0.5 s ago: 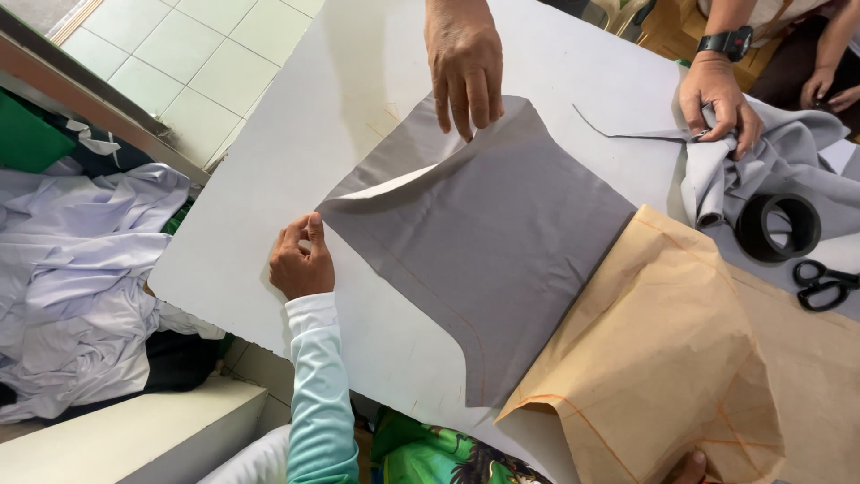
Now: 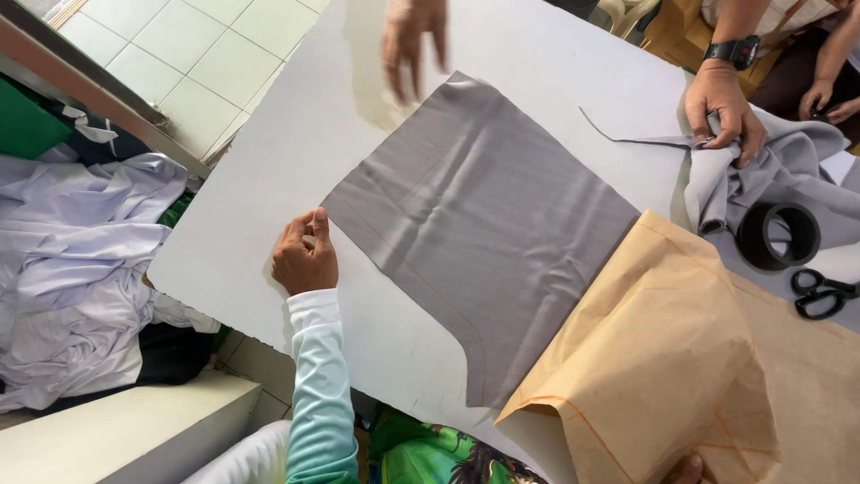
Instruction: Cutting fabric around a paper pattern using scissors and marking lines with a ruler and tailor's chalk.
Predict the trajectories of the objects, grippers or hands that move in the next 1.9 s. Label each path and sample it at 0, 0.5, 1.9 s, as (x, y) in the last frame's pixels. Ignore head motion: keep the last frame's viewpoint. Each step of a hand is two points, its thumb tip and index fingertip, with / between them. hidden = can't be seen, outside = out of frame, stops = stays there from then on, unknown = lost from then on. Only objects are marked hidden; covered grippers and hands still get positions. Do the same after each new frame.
brown paper pattern: hidden (672, 362) (548, 275)
orange tailor's chalk: hidden outside (636, 421)
left hand: (317, 209)/(315, 216) (354, 196)/(324, 187) (327, 161)/(368, 194)

